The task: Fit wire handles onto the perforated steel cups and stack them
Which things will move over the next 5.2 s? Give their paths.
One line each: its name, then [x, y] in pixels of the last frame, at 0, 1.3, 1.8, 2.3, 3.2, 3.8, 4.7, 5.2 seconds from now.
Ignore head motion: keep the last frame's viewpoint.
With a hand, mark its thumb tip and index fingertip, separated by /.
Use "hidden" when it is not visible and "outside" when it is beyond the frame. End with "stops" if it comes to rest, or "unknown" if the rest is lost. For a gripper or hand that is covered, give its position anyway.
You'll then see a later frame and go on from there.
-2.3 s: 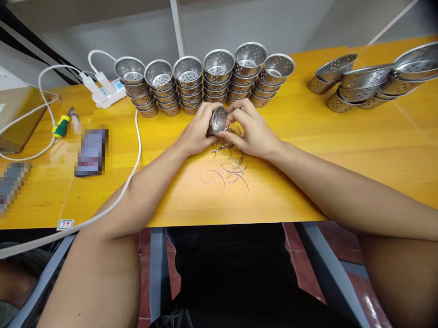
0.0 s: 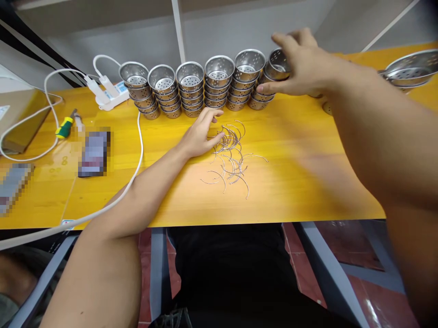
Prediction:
perforated steel cup: hidden [321, 76] [298, 69] [272, 62] [220, 127] [221, 127] [220, 122] [337, 42]
perforated steel cup: hidden [313, 90] [282, 88] [249, 85] [211, 132] [212, 132] [211, 130] [218, 128]
left hand: [220, 135]/[223, 116] [220, 137]/[223, 118] [220, 137]/[223, 119] [226, 143]/[221, 99] [230, 145]/[227, 112] [230, 145]/[228, 113] [229, 143]/[224, 109] [229, 149]/[223, 101]
right hand: [259, 100]/[270, 38] [315, 45]/[314, 88] unknown

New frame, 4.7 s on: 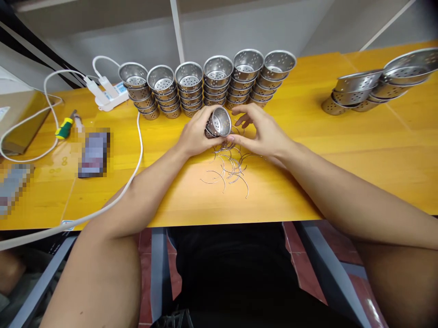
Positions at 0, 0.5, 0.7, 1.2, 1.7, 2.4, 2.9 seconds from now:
perforated steel cup: [219, 122] [335, 41] [312, 69] [286, 97] [283, 100] stops
perforated steel cup: [210, 129] [218, 127] [219, 129] [220, 128] [219, 128] [221, 132] [222, 132]
left hand: [229, 143]/[223, 109] [228, 149]/[222, 101] [229, 151]/[222, 102] [230, 148]/[224, 114] [226, 147]/[220, 115] [227, 151]/[224, 119] [228, 152]/[226, 119]
right hand: [225, 144]/[224, 118] [302, 70]/[345, 22] [293, 80]/[324, 54] [275, 108]/[296, 79] [228, 137]/[216, 128] [226, 147]/[225, 137] [225, 149]/[226, 137]

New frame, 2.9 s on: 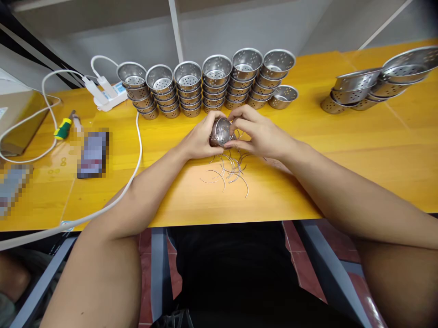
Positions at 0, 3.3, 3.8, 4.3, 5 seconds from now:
perforated steel cup: [221, 131] [290, 89] stops
perforated steel cup: [357, 81] hidden [348, 82] [315, 41] [216, 117]
perforated steel cup: [348, 95] [348, 95] [343, 95] [293, 66] [208, 128]
left hand: [227, 152]/[225, 119] [220, 135]/[225, 120] [220, 136]/[225, 123] [226, 134]/[224, 115] [225, 137]/[220, 108]

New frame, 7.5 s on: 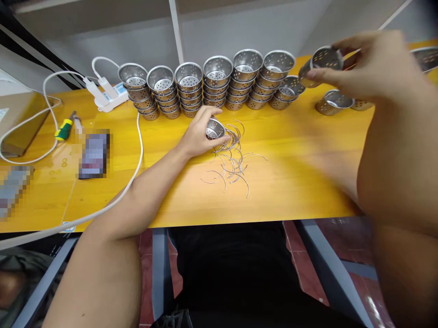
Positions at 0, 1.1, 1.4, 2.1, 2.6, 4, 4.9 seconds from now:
perforated steel cup: [214, 130] [217, 124] [218, 126] [221, 126] [223, 127] [310, 67] [300, 73]
left hand: [229, 142]/[221, 113] [230, 140]/[213, 96] [230, 144]/[221, 101] [234, 142]/[230, 107] [230, 141]/[230, 110] [226, 139]/[226, 109] [223, 140]/[226, 115]

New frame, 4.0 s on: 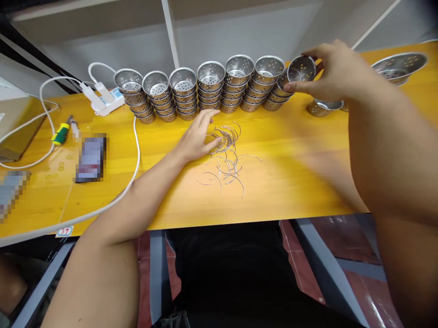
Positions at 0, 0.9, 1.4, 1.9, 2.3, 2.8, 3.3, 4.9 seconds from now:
perforated steel cup: [298, 73] [289, 78] stops
perforated steel cup: [324, 108] [324, 108] [324, 108] [316, 109] [266, 114] [217, 129] [214, 129] [317, 52]
right hand: [281, 90]/[301, 56] [272, 96]/[282, 58] [279, 95]/[313, 26] [308, 116]/[306, 115] [265, 129]/[273, 126] [216, 147]/[226, 137] [217, 134]/[228, 140] [297, 75]/[315, 45]

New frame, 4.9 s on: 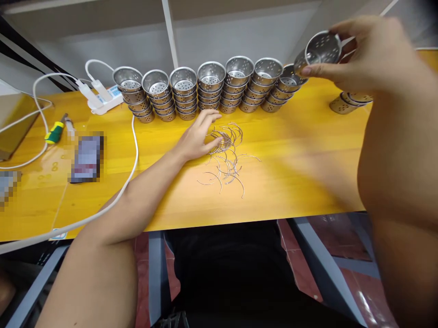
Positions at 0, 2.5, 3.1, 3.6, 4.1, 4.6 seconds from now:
perforated steel cup: [318, 54] [303, 67] stops
perforated steel cup: hidden hidden [235, 118] [231, 118] [223, 120] [215, 114]
stack of perforated steel cups: [349, 101] hidden [221, 138] [217, 135] [213, 141] [229, 118]
left hand: [220, 140]/[223, 117] [216, 140]/[221, 125] [220, 145]/[223, 119] [225, 144]/[219, 108] [228, 141]/[223, 101] [218, 134]/[212, 95]

